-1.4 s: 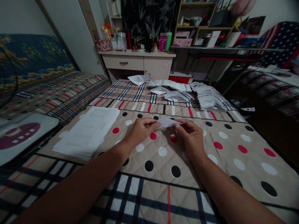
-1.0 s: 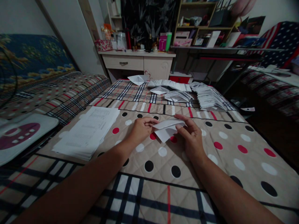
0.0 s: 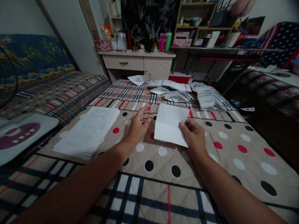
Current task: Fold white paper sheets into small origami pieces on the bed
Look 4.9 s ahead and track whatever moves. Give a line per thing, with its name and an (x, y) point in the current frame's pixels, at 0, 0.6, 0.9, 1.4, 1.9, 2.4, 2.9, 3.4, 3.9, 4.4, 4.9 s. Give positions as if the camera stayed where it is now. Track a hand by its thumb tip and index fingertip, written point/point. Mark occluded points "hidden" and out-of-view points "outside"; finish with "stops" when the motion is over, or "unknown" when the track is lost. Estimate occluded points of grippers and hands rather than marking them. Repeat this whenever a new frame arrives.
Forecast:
white folded paper sheet: (171, 124) (166, 132) (162, 123) stops
left hand: (151, 119)/(152, 106) (152, 124)/(155, 127) (151, 125)/(153, 128) (152, 134)/(160, 138) (154, 138)/(160, 140) (153, 136)/(159, 137) (155, 130)/(151, 131) (157, 127)/(152, 129) stops
right hand: (178, 123)/(178, 121) (176, 123)/(175, 119) (186, 124)/(184, 117) (174, 130)/(171, 127) (169, 133)/(169, 127) stops

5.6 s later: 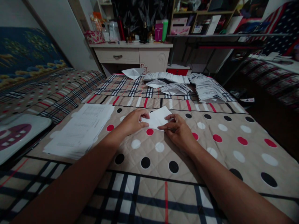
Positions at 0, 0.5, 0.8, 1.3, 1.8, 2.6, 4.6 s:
left hand: (147, 124)/(148, 119) (158, 115)/(148, 117) (157, 116)/(148, 114) (162, 129)/(149, 117) (150, 118)/(152, 117) (151, 119)/(156, 119) (157, 126)/(158, 121)
right hand: (167, 129)/(161, 130) (167, 128)/(160, 129) (158, 127)/(161, 126) (167, 128)/(167, 123) (175, 120)/(173, 111) (175, 124)/(171, 113) unknown

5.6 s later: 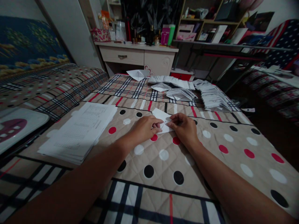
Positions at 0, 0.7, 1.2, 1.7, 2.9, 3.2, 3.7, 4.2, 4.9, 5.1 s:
white folded paper sheet: (163, 119) (163, 120) (170, 120) (167, 121) (168, 117) (164, 133) (162, 137) (159, 139) (163, 132) (166, 127)
left hand: (160, 130)/(164, 123) (160, 130)/(166, 128) (156, 129)/(159, 128) (163, 130)/(164, 127) (160, 117)/(160, 116) (163, 120)/(165, 121) (168, 126)/(165, 122) (166, 132)/(165, 125) (170, 126)/(170, 115) (166, 120)/(165, 111)
right hand: (168, 123)/(170, 119) (169, 121)/(170, 118) (143, 147)/(156, 116) (165, 141)/(173, 121) (180, 125)/(182, 117) (182, 122)/(181, 117) (177, 129)/(180, 137) (175, 135)/(182, 143) (175, 130)/(178, 133) (178, 128)/(180, 130)

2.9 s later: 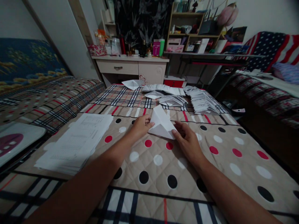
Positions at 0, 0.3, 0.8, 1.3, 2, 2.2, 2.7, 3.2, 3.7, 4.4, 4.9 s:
white folded paper sheet: (161, 123) (158, 138) (156, 143) (153, 145) (157, 137) (159, 133) stops
left hand: (154, 124)/(154, 123) (156, 126)/(159, 127) (162, 132)/(159, 128) (160, 137)/(159, 131) (163, 131)/(162, 121) (158, 126)/(158, 118) (155, 131)/(157, 121) (155, 138)/(160, 136) (155, 143)/(160, 137) (151, 138)/(158, 136) (153, 134)/(151, 132)
right hand: (172, 130)/(174, 122) (173, 128)/(173, 122) (169, 134)/(173, 141) (168, 140)/(175, 147) (168, 135)/(171, 138) (170, 133)/(172, 135) (170, 136)/(172, 135) (167, 141)/(165, 138) (166, 144)/(165, 137) (167, 142)/(167, 138) (170, 135)/(170, 136)

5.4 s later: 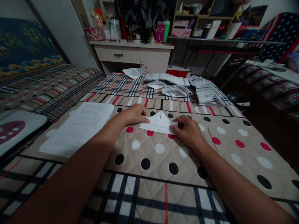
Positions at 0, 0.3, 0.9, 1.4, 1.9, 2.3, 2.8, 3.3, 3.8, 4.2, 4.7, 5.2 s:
white folded paper sheet: (159, 124) (160, 124) (161, 122) (169, 108) (179, 114) (174, 115) (176, 114) (172, 112) (172, 109) (172, 116) (166, 126) (166, 129)
left hand: (148, 122)/(147, 120) (147, 121)/(146, 118) (158, 126)/(153, 120) (168, 110)/(161, 111) (177, 118)/(168, 119) (171, 117)/(164, 113) (163, 110)/(162, 106) (155, 109)/(161, 107) (164, 116)/(164, 106) (162, 108)/(158, 115) (159, 123)/(158, 116) (159, 123)/(159, 122)
right hand: (173, 126)/(174, 126) (176, 126)/(177, 123) (169, 127)/(173, 123) (177, 116)/(180, 114) (179, 116)/(183, 112) (191, 111)/(191, 114) (194, 111)/(193, 114) (192, 116)/(190, 109) (186, 115)/(189, 108) (188, 112)/(188, 116) (176, 122)/(179, 120) (178, 125)/(174, 124)

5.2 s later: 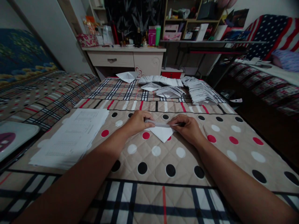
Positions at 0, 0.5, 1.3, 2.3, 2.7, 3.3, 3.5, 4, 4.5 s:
left hand: (155, 125)/(155, 124) (151, 126)/(154, 127) (144, 127)/(145, 128) (149, 129)/(154, 119) (153, 124)/(156, 118) (147, 121)/(154, 119) (146, 125)/(156, 120) (157, 126)/(163, 122) (156, 123)/(162, 122)
right hand: (173, 126)/(169, 125) (177, 128)/(169, 129) (178, 129)/(169, 129) (172, 124)/(173, 126) (173, 121)/(174, 124) (169, 127)/(169, 126) (170, 126)/(170, 126) (170, 125)/(170, 125) (167, 127)/(169, 121)

